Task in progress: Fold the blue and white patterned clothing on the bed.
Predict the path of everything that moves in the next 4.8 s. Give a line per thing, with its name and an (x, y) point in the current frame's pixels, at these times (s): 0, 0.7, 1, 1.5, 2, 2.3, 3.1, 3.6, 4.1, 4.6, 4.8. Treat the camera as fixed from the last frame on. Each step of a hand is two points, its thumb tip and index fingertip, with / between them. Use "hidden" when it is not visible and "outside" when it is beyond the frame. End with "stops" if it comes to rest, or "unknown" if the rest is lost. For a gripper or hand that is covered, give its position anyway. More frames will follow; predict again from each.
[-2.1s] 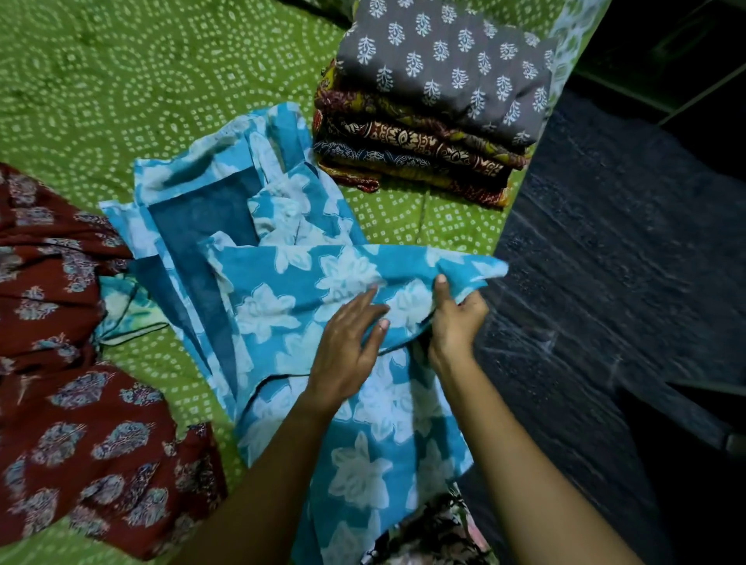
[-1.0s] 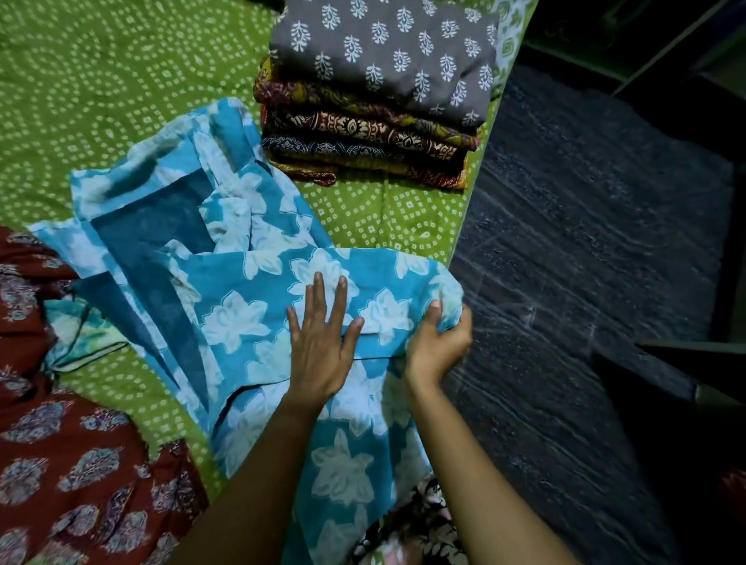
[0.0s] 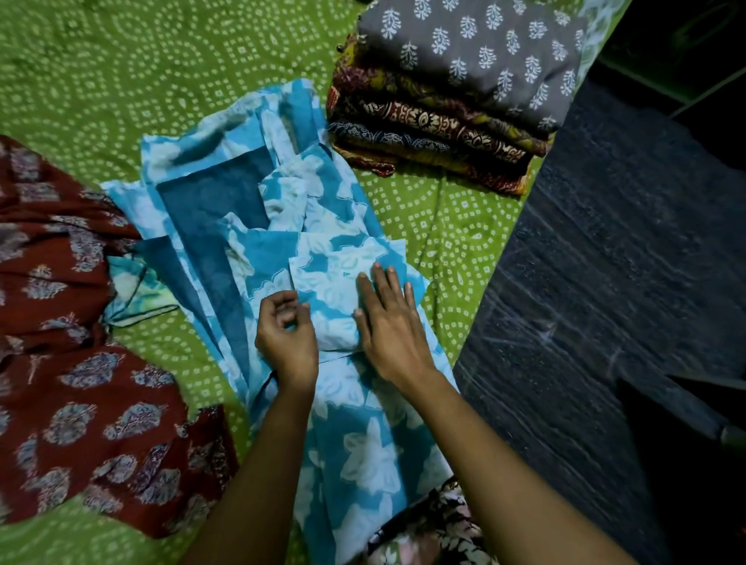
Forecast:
blue and white floral garment: (321, 309) (304, 308) (309, 309) (299, 298) (287, 279) (285, 278) (288, 274) (294, 275) (303, 278) (309, 303) (310, 315)
left hand: (301, 304)/(296, 297) (313, 348)/(307, 328) (324, 343)/(295, 312) (251, 273)/(244, 254) (201, 243)/(212, 248) (191, 255)/(203, 256) (237, 236)/(208, 233) (269, 244)/(256, 232) (277, 252)/(248, 227) (325, 310)/(296, 292) (343, 352)/(313, 325)
right hand: (358, 304)/(364, 271) (331, 323)/(334, 276) (331, 334)/(337, 287) (283, 237)/(278, 220) (260, 213)/(250, 212) (247, 201)/(232, 188) (256, 207)/(239, 200) (290, 231)/(288, 215) (302, 238)/(291, 208) (335, 304)/(338, 259) (361, 338)/(364, 290)

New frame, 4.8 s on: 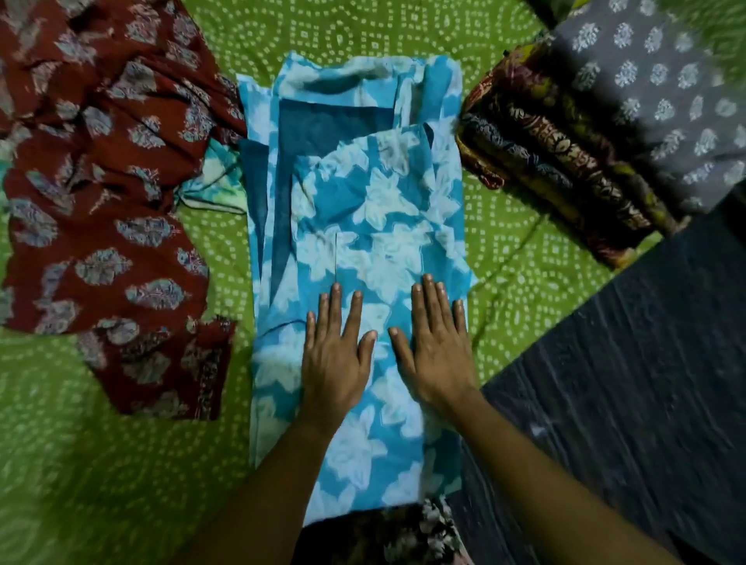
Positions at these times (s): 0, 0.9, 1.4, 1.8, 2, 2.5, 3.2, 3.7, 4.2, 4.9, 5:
blue and white floral garment: (359, 280) (359, 298) (358, 299) (360, 281) (363, 237) (359, 215) (360, 219) (370, 383) (367, 325) stops
left hand: (373, 329)/(355, 291) (292, 478)/(290, 469) (303, 488)/(292, 473) (281, 438)/(289, 439) (263, 310)/(281, 315) (360, 294)/(339, 261) (308, 360)/(366, 297) (349, 502)/(360, 490) (328, 332)/(332, 302) (361, 441)/(340, 341) (344, 427)/(340, 338)
right hand: (396, 325)/(421, 281) (431, 459)/(430, 442) (444, 486)/(444, 466) (486, 424)/(477, 412) (486, 299)/(460, 305) (384, 296)/(388, 256) (407, 350)/(383, 297) (470, 518)/(426, 506) (431, 342)/(422, 294) (410, 436)/(398, 345) (404, 423)/(393, 342)

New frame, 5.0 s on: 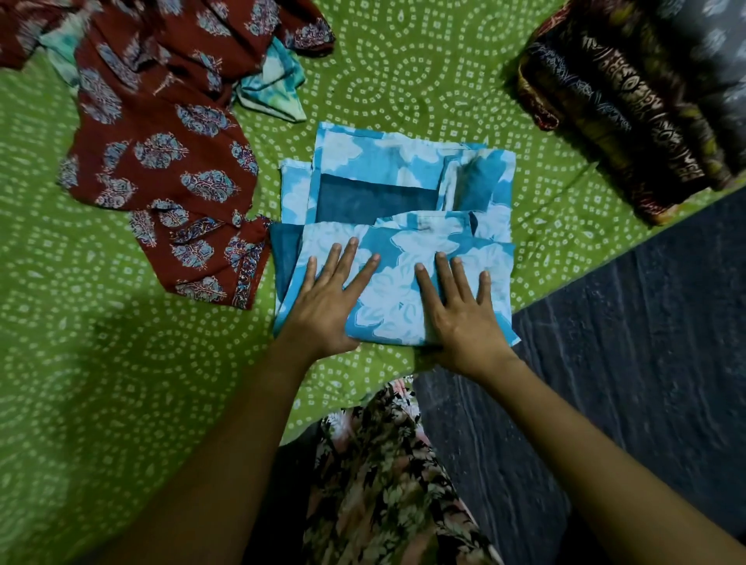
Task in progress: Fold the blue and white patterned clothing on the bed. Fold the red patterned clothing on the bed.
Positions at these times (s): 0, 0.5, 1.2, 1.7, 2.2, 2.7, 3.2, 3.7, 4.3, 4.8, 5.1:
blue and white floral garment: (399, 242) (391, 279) (386, 225) (383, 228) (381, 254) (458, 478) outside outside outside (718, 46) (736, 35)
left hand: (366, 336)/(376, 249) (344, 325)/(361, 306) (383, 237)/(370, 195) (367, 238)/(353, 246) (380, 246)/(357, 234) unknown
right hand: (423, 341)/(426, 260) (448, 348)/(416, 306) (404, 232)/(409, 194) (368, 165)/(387, 166) (395, 203)/(406, 236) unknown

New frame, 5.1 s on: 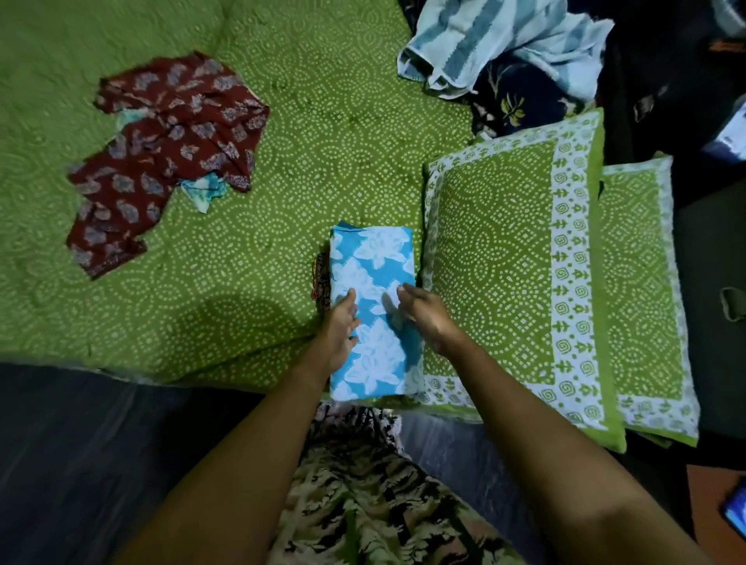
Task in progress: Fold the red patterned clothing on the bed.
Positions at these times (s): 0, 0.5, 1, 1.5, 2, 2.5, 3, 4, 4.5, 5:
blue and white floral garment: (374, 311) (376, 288) stops
red patterned garment: (163, 146) (163, 146) (163, 146) (163, 146) (163, 146) (163, 136) (31, 89) outside outside outside
left hand: (354, 291)/(356, 299) (229, 274)/(260, 274) outside outside (20, 162)/(53, 176) (41, 161)/(67, 175) outside outside outside outside
right hand: (397, 292)/(393, 293) (319, 253)/(305, 264) (63, 188)/(80, 207) (38, 151)/(51, 172) (122, 179)/(119, 184) (137, 182)/(142, 189) outside outside outside unknown

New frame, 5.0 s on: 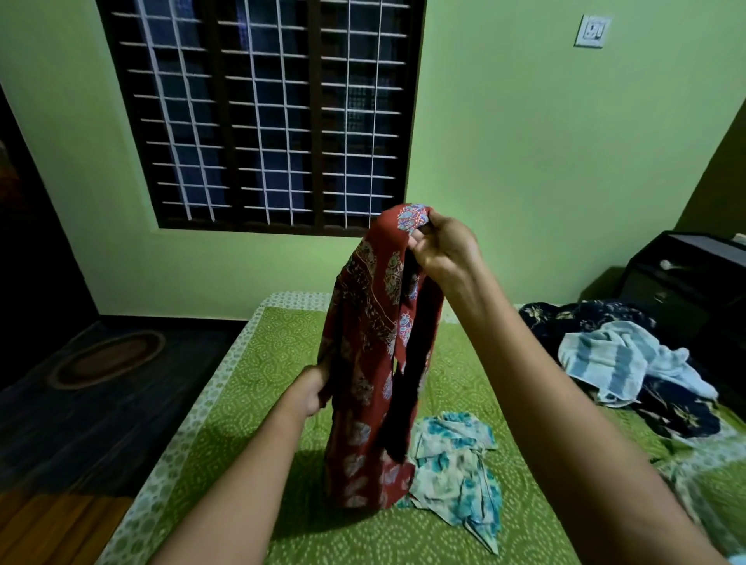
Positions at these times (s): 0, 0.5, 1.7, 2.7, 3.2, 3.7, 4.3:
red patterned garment: (375, 355) (392, 380) (396, 401) (401, 434) (406, 447) (385, 424) (387, 424)
left hand: (348, 349)/(350, 373) (368, 377)/(370, 386) (350, 316)/(363, 324) (337, 333)/(321, 330) (348, 350)/(339, 332) (307, 291)/(308, 298) (425, 300)/(404, 311)
right hand: (425, 212)/(410, 206) (422, 248)/(413, 248) (475, 298)/(476, 305) (481, 325)/(479, 342) (504, 360)/(506, 356) (453, 381)/(463, 395) (427, 306)/(416, 301)

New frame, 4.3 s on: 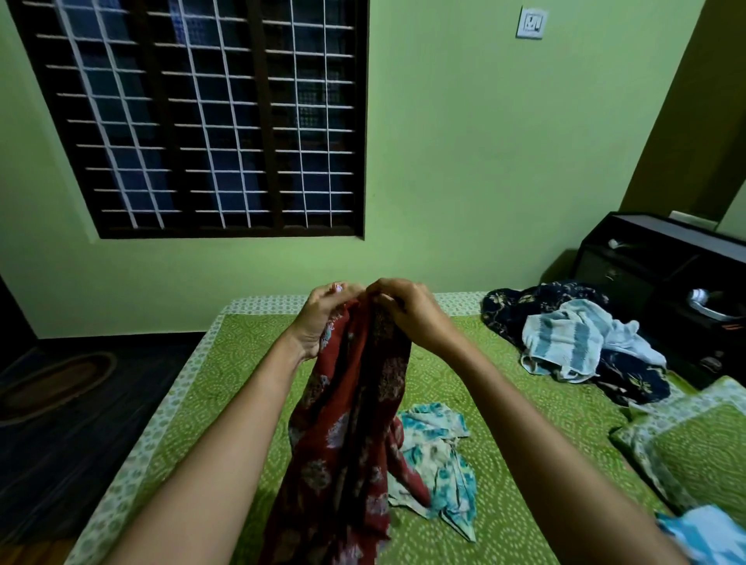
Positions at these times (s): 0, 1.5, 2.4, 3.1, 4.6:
red patterned garment: (347, 425) (366, 426) (376, 397) (363, 370) (285, 478)
left hand: (371, 288)/(350, 302) (329, 329)/(353, 328) (337, 291)/(325, 284) (289, 276)/(277, 274) outside
right hand: (376, 296)/(364, 292) (412, 302)/(395, 292) (466, 284)/(454, 273) (439, 270)/(436, 261) (342, 561)/(339, 557)

